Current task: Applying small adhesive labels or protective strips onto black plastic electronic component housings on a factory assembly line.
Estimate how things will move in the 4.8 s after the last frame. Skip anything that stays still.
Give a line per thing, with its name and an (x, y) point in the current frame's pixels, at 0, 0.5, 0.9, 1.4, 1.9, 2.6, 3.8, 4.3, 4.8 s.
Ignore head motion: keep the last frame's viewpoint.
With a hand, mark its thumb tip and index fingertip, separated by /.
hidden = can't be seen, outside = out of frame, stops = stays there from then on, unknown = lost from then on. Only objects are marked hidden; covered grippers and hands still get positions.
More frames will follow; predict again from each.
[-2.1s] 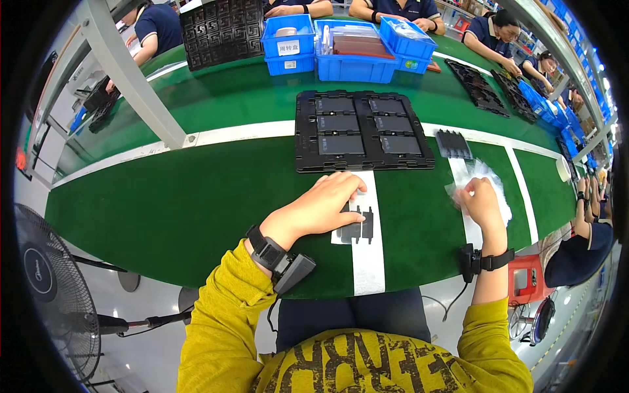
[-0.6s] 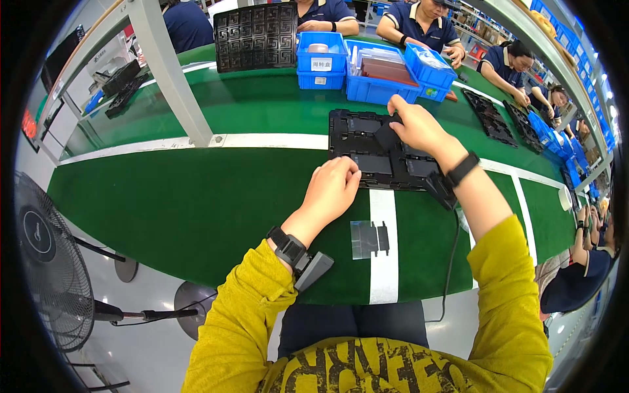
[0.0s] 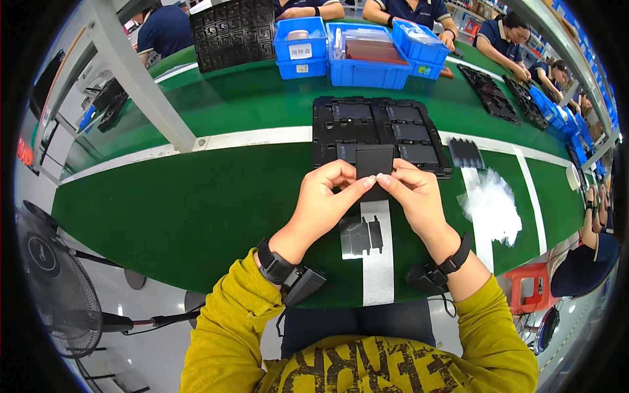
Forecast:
flat black battery: (374, 171) (366, 199) (370, 200) (371, 199) (368, 200) (363, 188) (370, 197) (364, 190) (363, 188)
left hand: (369, 183)/(362, 179) (345, 169)/(371, 166) (344, 163)/(378, 160) (349, 166)/(379, 159) (350, 173)/(361, 179) (359, 182)/(348, 145) (366, 189)/(356, 199) (360, 179)/(355, 182) (337, 159)/(351, 164)
right hand: (379, 181)/(377, 181) (374, 203)/(374, 216) (375, 204)/(373, 218) (374, 206)/(376, 220) (372, 206)/(373, 215) (385, 196)/(366, 167) (382, 198)/(384, 167) (396, 181)/(376, 156) (390, 190)/(353, 184)

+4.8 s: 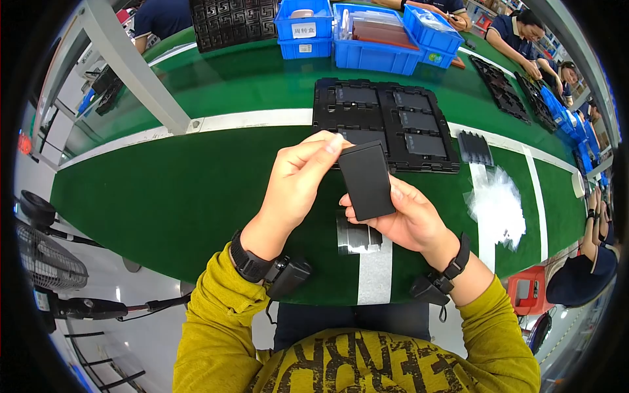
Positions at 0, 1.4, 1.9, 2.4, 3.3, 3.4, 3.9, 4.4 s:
flat black battery: (368, 181) (405, 236) (403, 242) (402, 241) (401, 241) (401, 241) (402, 237) (404, 234)
left hand: (339, 146)/(355, 152) (353, 258)/(373, 218) (352, 260)/(370, 220) unknown
right hand: (397, 185)/(356, 174) (417, 255)/(406, 234) (415, 258)/(406, 238) unknown

